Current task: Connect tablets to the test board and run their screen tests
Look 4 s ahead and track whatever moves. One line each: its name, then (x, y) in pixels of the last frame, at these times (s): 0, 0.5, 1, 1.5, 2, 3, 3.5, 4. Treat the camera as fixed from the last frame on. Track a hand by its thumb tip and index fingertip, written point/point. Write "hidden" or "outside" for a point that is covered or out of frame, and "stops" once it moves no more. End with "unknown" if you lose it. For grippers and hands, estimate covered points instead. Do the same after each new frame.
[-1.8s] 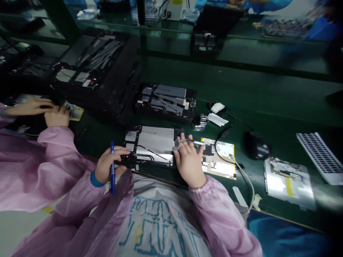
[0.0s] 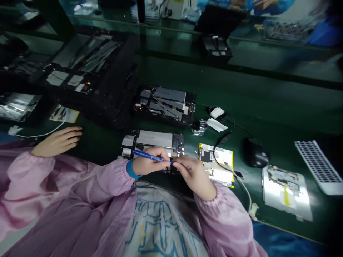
blue pen: (151, 157) (146, 172) (103, 150) (100, 146) (114, 144) (96, 138) (120, 142) (121, 141)
open-backed tablet: (152, 148) (147, 153) (148, 154) (205, 103) (169, 72) (153, 63) stops
open-backed tablet: (165, 104) (165, 104) (165, 104) (165, 104) (165, 104) (159, 152) (153, 163) (153, 163)
left hand: (170, 165)/(166, 165) (165, 178)/(161, 178) (113, 145)/(113, 147) (116, 140)/(114, 145) (126, 141)/(123, 146) (110, 137)/(108, 141) (123, 147)/(125, 147) (124, 146)/(125, 149)
right hand: (173, 162)/(171, 168) (168, 160)/(169, 162) (174, 164)/(182, 148) (244, 118)/(250, 105) (191, 73)/(193, 73) (190, 137)/(192, 130) (164, 167)/(170, 150) (170, 164)/(170, 164)

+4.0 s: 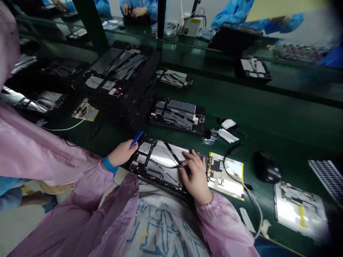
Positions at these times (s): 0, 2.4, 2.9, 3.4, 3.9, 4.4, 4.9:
blue pen: (136, 140) (133, 136) (134, 128) (228, 154) (233, 160) (227, 155) (227, 159)
open-backed tablet: (163, 164) (169, 163) (165, 162) (191, 174) stops
left hand: (138, 144)/(138, 148) (142, 143)/(139, 136) (137, 134)/(138, 131) (227, 166)/(218, 166) (229, 171)/(217, 169) (214, 157)/(208, 158) (213, 159)/(209, 158)
right hand: (180, 167)/(181, 167) (199, 175)/(194, 162) (223, 170)/(215, 166) (230, 169)/(227, 163) (228, 172)/(222, 169) (225, 171)/(221, 167) (220, 171)/(218, 165)

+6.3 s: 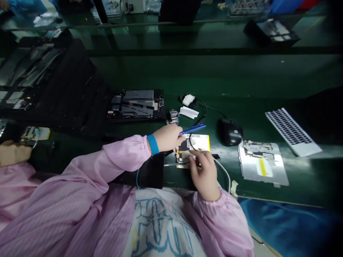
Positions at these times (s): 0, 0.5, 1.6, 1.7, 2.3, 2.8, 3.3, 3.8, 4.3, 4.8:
blue pen: (192, 130) (188, 142) (190, 147) (190, 145) (98, 127) (100, 133) (98, 127) (96, 124) (96, 126) (97, 127)
open-backed tablet: (143, 173) (143, 173) (143, 173) (143, 173) (129, 161) (128, 161) (125, 161) (129, 162) (126, 161) (125, 164)
left hand: (185, 137)/(179, 140) (182, 149)/(176, 153) (178, 149)/(175, 151) (181, 149)/(177, 151) (106, 135)/(103, 138) (107, 143)/(103, 140) (105, 138)/(101, 137) (105, 130)/(101, 134) (103, 133)/(101, 135) (105, 133)/(103, 137)
right hand: (191, 157)/(187, 152) (196, 156)/(193, 155) (184, 159)/(179, 151) (184, 159)/(179, 150) (182, 160)/(179, 152) (180, 163)/(177, 153) (183, 150)/(190, 140) (182, 146)/(191, 139) (135, 185)/(133, 176) (127, 186)/(118, 172)

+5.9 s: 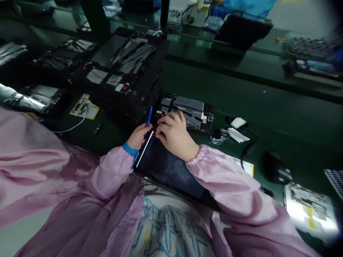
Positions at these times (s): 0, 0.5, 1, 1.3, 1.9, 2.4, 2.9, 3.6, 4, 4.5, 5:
open-backed tablet: (173, 168) (175, 163) (176, 162) stops
right hand: (158, 134)/(157, 137) (248, 165)/(253, 170) (194, 203)/(188, 192) outside/(153, 202) (256, 160)/(248, 147) (295, 126)/(276, 126) (243, 137)/(227, 138) (178, 173)/(176, 149) (185, 173)/(181, 171) (211, 177)/(220, 157) (201, 189)/(217, 158)

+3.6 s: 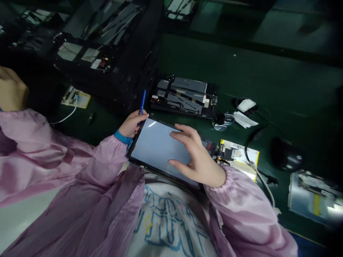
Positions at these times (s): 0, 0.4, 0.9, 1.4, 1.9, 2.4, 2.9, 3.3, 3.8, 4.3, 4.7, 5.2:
blue pen: (142, 104) (143, 104) (142, 104) (142, 103) (143, 104) (142, 103) (142, 105) (143, 105) (142, 104) (141, 101) (144, 96) (146, 94)
white cable: (268, 189) (268, 189) (268, 189) (268, 189) (268, 189) (268, 189) (268, 189) (268, 189) (268, 189) (260, 170) (224, 170) (222, 168)
left hand: (150, 115)/(145, 117) (150, 114)/(145, 117) (150, 114)/(145, 117) (150, 111)/(144, 116) (149, 111)/(145, 116) (150, 111)/(144, 117) (150, 111)/(145, 117) (150, 111)/(145, 118) (150, 110)/(144, 116) (147, 111)/(145, 113) (151, 109)/(147, 112) (154, 108)/(150, 110)
right hand: (169, 163)/(167, 138) (179, 162)/(175, 161) (206, 166)/(218, 145) (196, 177)/(214, 146) (196, 177)/(212, 146) (197, 176)/(212, 147) (171, 176)/(163, 161) (172, 177)/(168, 166) (186, 170)/(185, 158) (255, 163)/(254, 166) (225, 171)/(219, 174) (221, 167)/(216, 172)

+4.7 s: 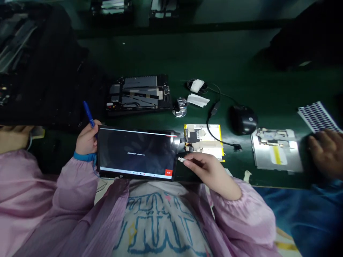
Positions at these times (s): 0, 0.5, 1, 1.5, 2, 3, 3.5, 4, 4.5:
white cable: (183, 161) (183, 158) (179, 160) (179, 160) (175, 164) hidden hidden hidden hidden
black adapter cable: (207, 125) (207, 125) (207, 125) (207, 125) (207, 125) (207, 125) (203, 131) (199, 138) (187, 132)
right hand: (184, 161)/(184, 164) (183, 158)/(182, 164) (179, 158)/(177, 164) (179, 158)/(179, 163) (176, 167)/(173, 162) (218, 151)/(217, 145) unknown

